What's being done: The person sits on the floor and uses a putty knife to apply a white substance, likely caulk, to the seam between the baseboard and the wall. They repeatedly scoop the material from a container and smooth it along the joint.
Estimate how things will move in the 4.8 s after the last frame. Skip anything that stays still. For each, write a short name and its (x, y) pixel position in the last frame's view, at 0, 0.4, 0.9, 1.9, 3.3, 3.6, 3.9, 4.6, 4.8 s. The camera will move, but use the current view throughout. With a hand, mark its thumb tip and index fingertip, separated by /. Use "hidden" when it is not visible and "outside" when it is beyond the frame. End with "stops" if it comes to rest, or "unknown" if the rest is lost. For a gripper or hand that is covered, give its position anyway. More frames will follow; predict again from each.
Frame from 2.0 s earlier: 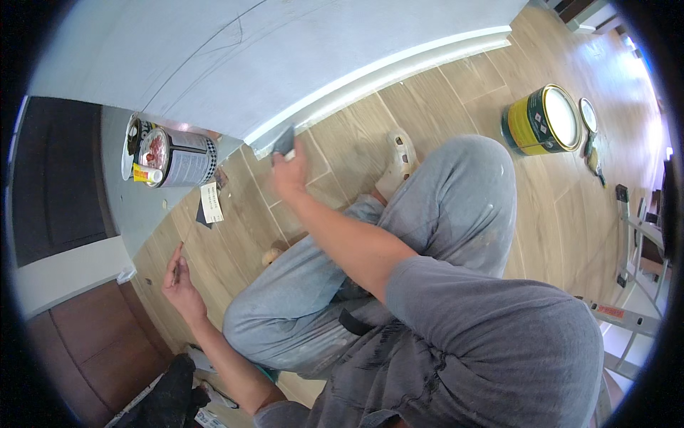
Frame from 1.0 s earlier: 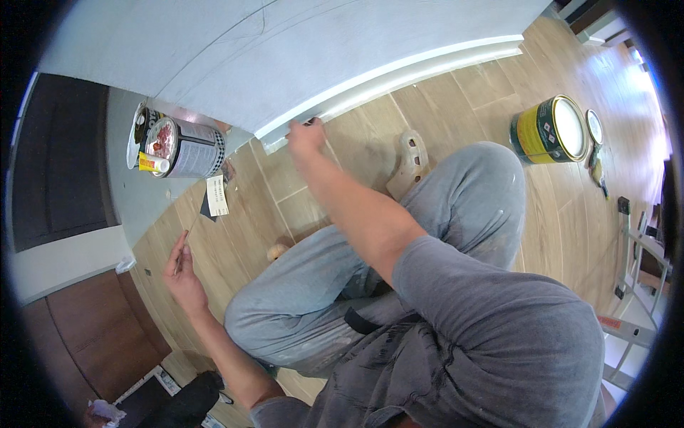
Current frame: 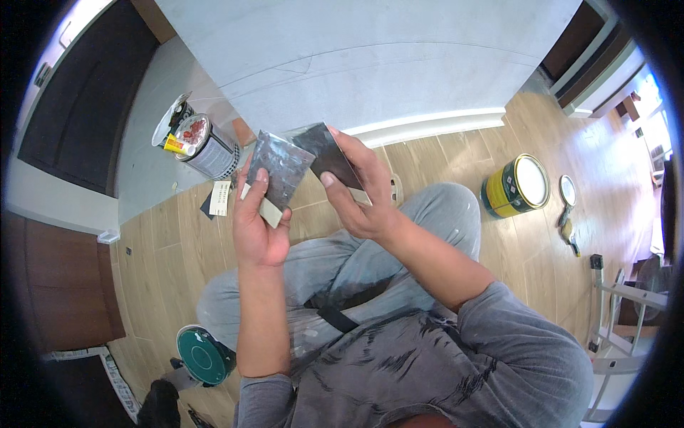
dark metal putty scraper with taped grip: (329, 159) (348, 156) (299, 184) (326, 160) (318, 140) (334, 161) (326, 159) (301, 114) (309, 89)
smudged metal putty scraper with taped grip: (276, 177) (261, 192) (251, 200) (229, 209) (230, 209) (232, 208) (230, 210) (234, 174) (255, 149)
left hand: (260, 175)/(258, 154) (248, 194)/(232, 173) (237, 230)/(251, 205) (223, 217)/(226, 205) (222, 217)/(225, 204) (223, 216)/(226, 202) (222, 220)/(224, 208) (225, 180)/(224, 167) (248, 147)/(240, 135)
right hand: (329, 176)/(327, 127) (350, 163)/(347, 132) (307, 171)/(300, 175) (324, 158)/(324, 158) (324, 130)/(321, 136) (336, 158)/(336, 159) (323, 157)/(324, 158) (300, 126)/(298, 109) (310, 102)/(313, 78)

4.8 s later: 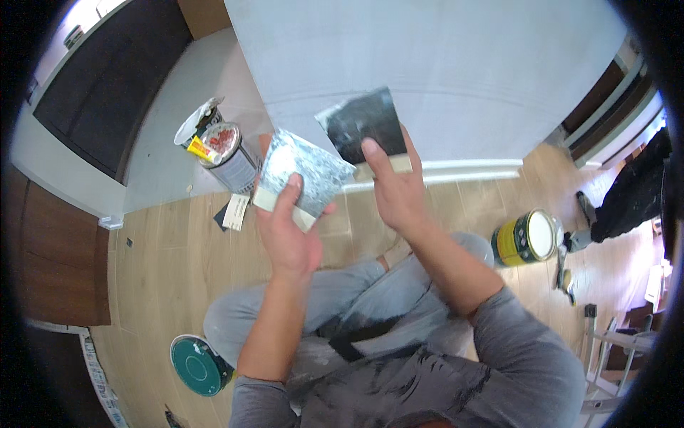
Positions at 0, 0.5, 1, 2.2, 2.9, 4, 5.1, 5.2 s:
dark metal putty scraper with taped grip: (364, 129) (353, 170) (346, 179) (363, 180) (362, 195) (360, 183) (370, 165) (363, 183)
smudged metal putty scraper with taped grip: (300, 179) (299, 194) (294, 194) (294, 195) (312, 215) (276, 187) (350, 217) (316, 209)
left hand: (295, 176)/(285, 160) (298, 196)/(288, 177) (298, 194)/(285, 173) (311, 199)/(280, 174) (329, 214)/(324, 195) (263, 186)/(270, 176) (327, 210)/(337, 202) (297, 206)/(308, 195)
right hand: (366, 143)/(368, 118) (347, 190)/(348, 156) (342, 199)/(334, 166) (367, 172)/(351, 148) (362, 189)/(344, 163) (355, 192)/(329, 166) (375, 160)/(360, 166) (375, 158)/(365, 160)

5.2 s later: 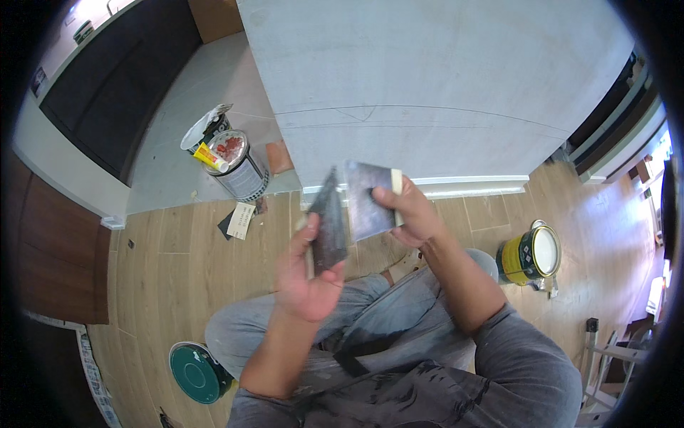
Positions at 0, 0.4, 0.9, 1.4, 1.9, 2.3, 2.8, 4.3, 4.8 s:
dark metal putty scraper with taped grip: (373, 199) (368, 173) (262, 221) (253, 206) (226, 166) (255, 204) (274, 200) (554, 240) (568, 243)
smudged metal putty scraper with taped grip: (326, 226) (307, 211) (203, 213) (201, 218) (195, 228) (230, 224) (213, 215) (477, 248) (525, 240)
left hand: (307, 221)/(318, 211) (277, 211)/(290, 200) (193, 207)/(197, 191) (189, 217)/(206, 221) (198, 225)/(207, 225) (219, 216)/(224, 221) (203, 210)/(198, 204) (479, 241)/(475, 227) (528, 237)/(526, 232)
right hand: (386, 175)/(376, 176) (369, 193)/(368, 176) (292, 230)/(249, 216) (250, 206)/(224, 194) (226, 170)/(222, 152) (247, 183)/(242, 193) (278, 200)/(270, 187) (557, 247)/(559, 239) (571, 248)/(573, 240)

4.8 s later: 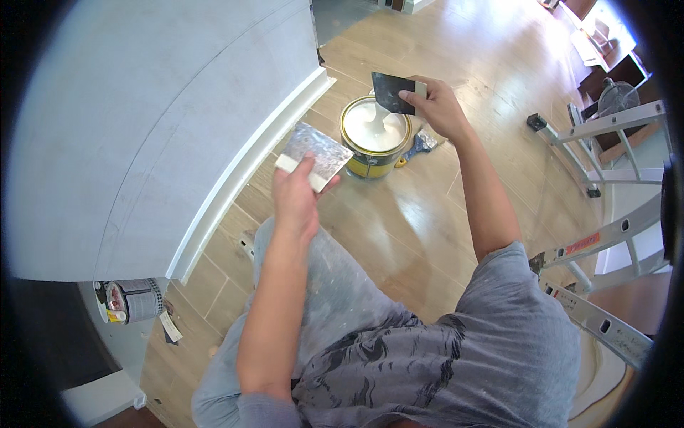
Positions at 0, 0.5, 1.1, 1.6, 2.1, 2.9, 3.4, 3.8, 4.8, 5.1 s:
dark metal putty scraper with taped grip: (398, 93) (411, 71) (383, 115) (308, 141) (197, 189) (103, 264) (116, 322) (130, 350) (215, 242) (207, 241)
smudged metal putty scraper with taped grip: (314, 156) (368, 106) (322, 115) (226, 195) (178, 218) (130, 361) (140, 364) (138, 371) (144, 365) (145, 362)
left hand: (311, 152)/(310, 146) (344, 95)/(353, 97) (297, 103)/(309, 97) (191, 192)/(205, 157) (150, 237)/(160, 215) (124, 371)/(122, 360) (130, 368)/(131, 355) (128, 374)/(129, 358) (137, 373)/(138, 366) (140, 375)/(139, 364)
right hand: (403, 95)/(404, 82) (423, 82)/(418, 71) (406, 124)/(378, 113) (356, 138)/(299, 154) (227, 217)/(168, 198) (111, 276)/(112, 268) (123, 321)/(110, 324) (133, 343)/(127, 358) (215, 244)/(216, 241) (203, 238)/(204, 236)

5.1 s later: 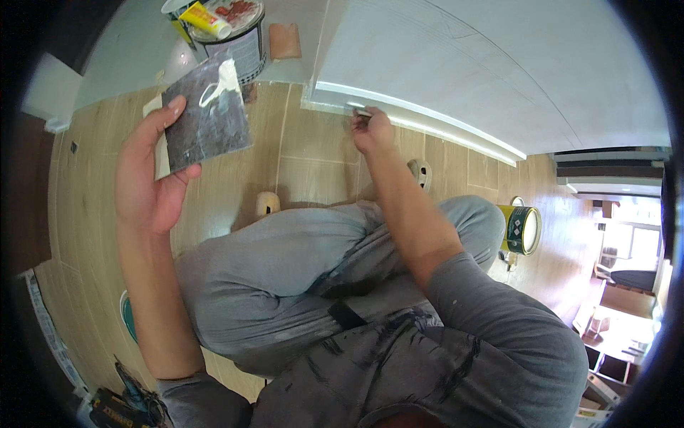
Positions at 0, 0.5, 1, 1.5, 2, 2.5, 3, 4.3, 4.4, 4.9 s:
dark metal putty scraper with taped grip: (362, 113) (360, 122) (367, 103) (347, 117) (344, 102) (348, 120) (327, 107) (341, 150) (348, 137) (345, 121)
smudged metal putty scraper with taped grip: (201, 113) (203, 114) (208, 115) (208, 113) (210, 111) (214, 111) (215, 109) (245, 149) (241, 148) (211, 129)
left hand: (162, 115)/(181, 101) (164, 112)/(184, 100) (169, 106)/(190, 99) (174, 104)/(193, 97) (173, 102)/(194, 94) (174, 103)/(194, 94) (176, 104)/(197, 94) (234, 121)/(244, 113) (223, 118)/(232, 112) (194, 112)/(207, 111)
right hand: (367, 108)/(364, 107) (360, 119)/(360, 117) (376, 102)/(372, 102) (346, 117)/(346, 115) (352, 97)/(350, 96) (347, 119)/(345, 116) (334, 102)/(332, 101) (373, 142)/(320, 141) (380, 140)/(334, 132) (347, 124)/(345, 121)

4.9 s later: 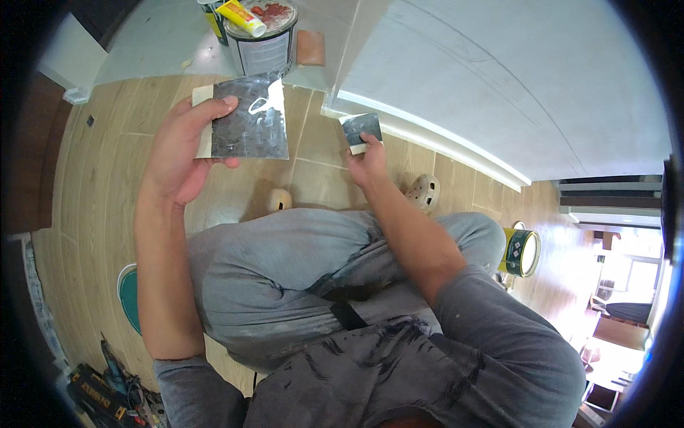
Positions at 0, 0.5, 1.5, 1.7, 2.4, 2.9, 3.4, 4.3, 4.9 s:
dark metal putty scraper with taped grip: (361, 132) (349, 122) (338, 118) (349, 110) (348, 127) (349, 108) (343, 117) (356, 130) (358, 91)
smudged metal putty scraper with taped grip: (243, 118) (248, 120) (250, 120) (249, 119) (247, 121) (250, 123) (248, 120) (244, 121) (259, 101)
left hand: (229, 99)/(240, 101) (238, 99)/(244, 104) (242, 97)/(248, 101) (241, 96)/(248, 100) (236, 102)/(245, 104) (239, 103)/(245, 104) (240, 100)/(245, 101) (235, 102)/(239, 105) (238, 90)/(248, 84)
right hand: (363, 134)/(362, 131) (347, 120)/(346, 118) (345, 113)/(343, 113) (354, 106)/(351, 105) (347, 126)/(345, 124) (356, 105)/(355, 105) (348, 113)/(348, 114) (355, 139)/(353, 131) (349, 113)/(347, 89)

